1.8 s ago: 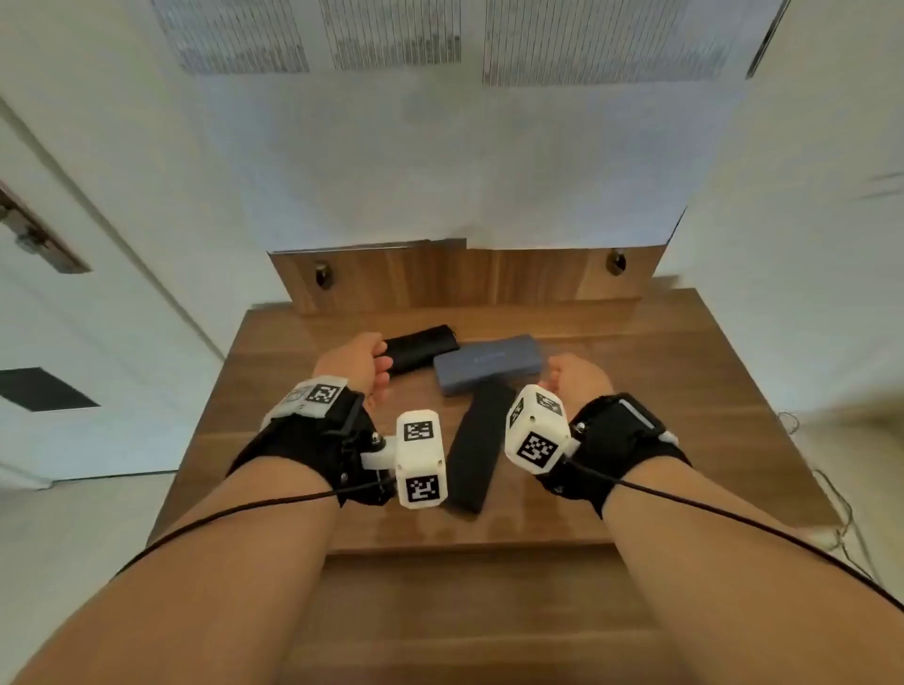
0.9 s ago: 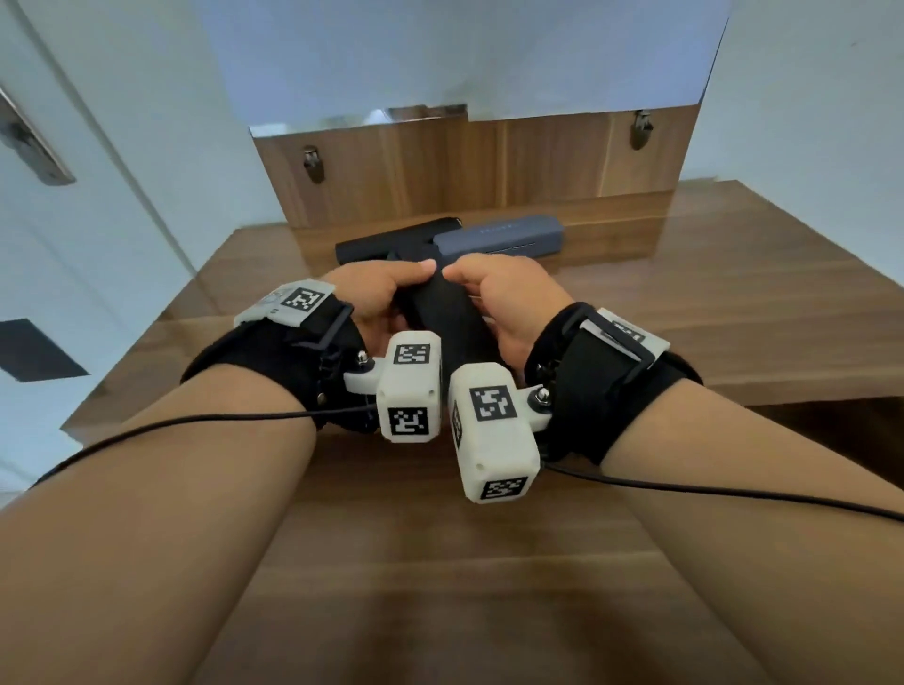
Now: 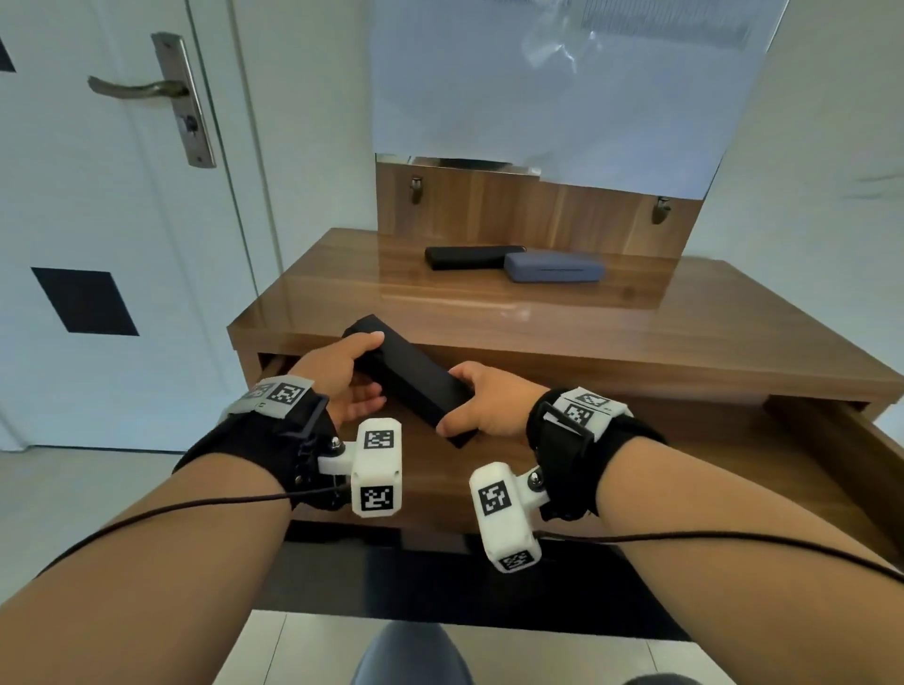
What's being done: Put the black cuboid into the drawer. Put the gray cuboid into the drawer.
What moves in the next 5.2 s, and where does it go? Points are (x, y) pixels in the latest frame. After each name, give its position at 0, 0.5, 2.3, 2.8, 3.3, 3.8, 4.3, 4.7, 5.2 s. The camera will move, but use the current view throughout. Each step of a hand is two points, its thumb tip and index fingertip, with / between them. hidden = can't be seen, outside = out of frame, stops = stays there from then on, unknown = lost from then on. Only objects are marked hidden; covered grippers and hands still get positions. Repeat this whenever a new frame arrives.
black cuboid case: (411, 379) (366, 399) (357, 394) stops
left hand: (387, 338)/(379, 355) (339, 354)/(329, 377) (342, 306)/(359, 323) (412, 231)/(420, 248) (434, 250)/(435, 266) (437, 249)/(448, 262) (435, 252)/(448, 272) (434, 247)/(448, 265) (443, 255)/(444, 265)
right hand: (431, 434)/(440, 382) (403, 437)/(415, 389) (404, 342)/(402, 346) (477, 240)/(478, 246) (502, 261)/(517, 253) (492, 268)/(514, 277) (516, 280)/(546, 251) (526, 276)/(562, 261) (536, 265)/(569, 251)

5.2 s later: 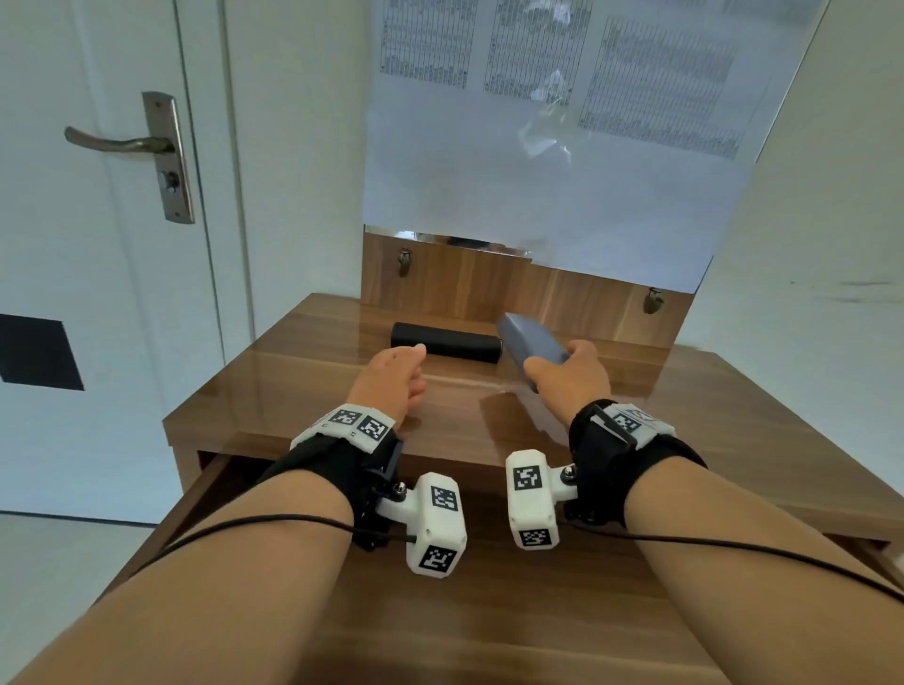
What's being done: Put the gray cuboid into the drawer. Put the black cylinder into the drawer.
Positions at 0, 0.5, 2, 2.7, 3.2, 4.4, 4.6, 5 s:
gray-blue cuboid case: (537, 350) (396, 404) (301, 548) (306, 551) (338, 563) stops
left hand: (425, 350)/(426, 363) (303, 423)/(337, 440) (266, 505)/(256, 523) (276, 503)/(269, 520) (299, 510)/(291, 512) (382, 345)/(384, 354) (381, 343)/(384, 354) (378, 345)/(386, 362)
right hand: (528, 365)/(563, 347) (423, 445)/(430, 379) (325, 586)/(329, 515) (331, 572)/(345, 525) (351, 530)/(358, 506) (457, 349)/(482, 319) (451, 355)/(481, 317) (455, 372)/(482, 355)

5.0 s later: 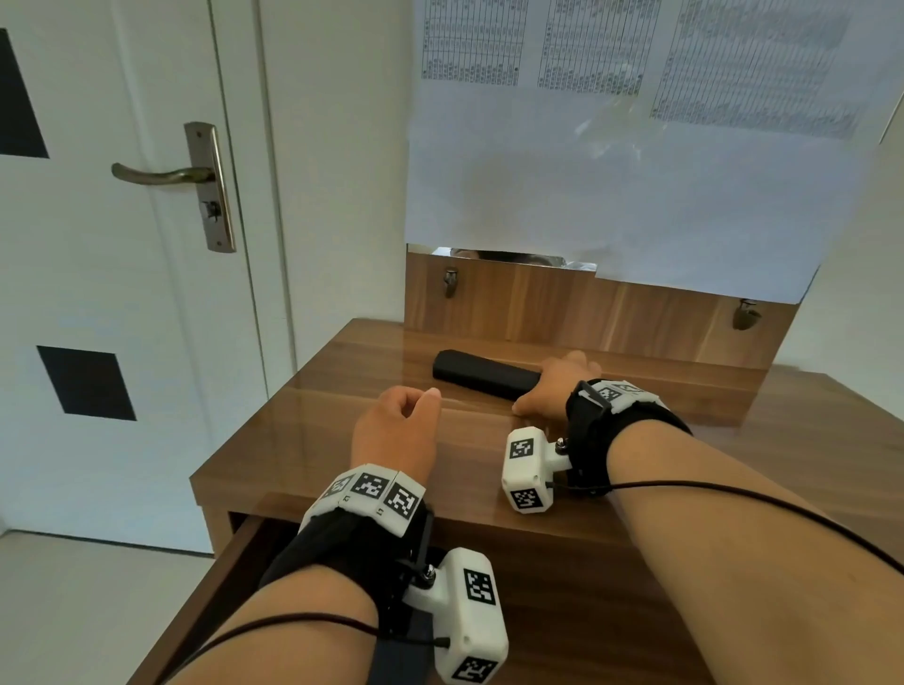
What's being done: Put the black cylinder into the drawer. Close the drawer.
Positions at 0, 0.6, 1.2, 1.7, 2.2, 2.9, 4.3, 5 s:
black cylindrical case: (493, 377) (486, 394) (419, 510) (454, 564) outside outside outside outside
left hand: (429, 383)/(437, 403) (439, 396)/(443, 403) (462, 552)/(437, 516) (436, 625)/(416, 501) outside/(456, 591) (286, 624)/(307, 595) (311, 645)/(332, 619) (329, 562)/(348, 566)
right hand: (515, 408)/(544, 385) (509, 439)/(520, 391) (444, 596)/(472, 496) (521, 569)/(537, 508) (524, 552)/(531, 505) outside (461, 661)/(458, 673) outside

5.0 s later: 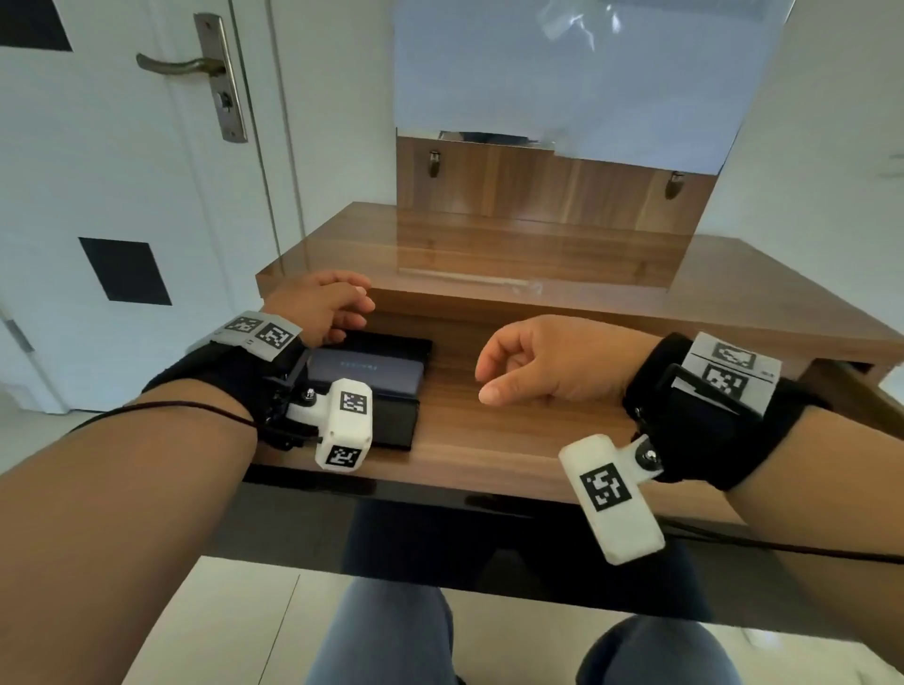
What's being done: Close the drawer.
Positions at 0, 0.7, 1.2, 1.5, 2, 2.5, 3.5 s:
wooden drawer with black front: (544, 438) (544, 438) (562, 424) (557, 408) (558, 394) (559, 384) (556, 373)
left hand: (359, 287)/(371, 283) (404, 299)/(421, 301) (414, 301)/(432, 291) (424, 289)/(431, 274) (453, 286)/(431, 274) (442, 296)/(428, 282) (441, 305)/(428, 284)
right hand: (471, 390)/(473, 381) (487, 509)/(474, 448) (493, 428)/(503, 344) (493, 389)/(513, 297) (494, 352)/(522, 295) (494, 334)/(522, 304) (497, 325)/(520, 292)

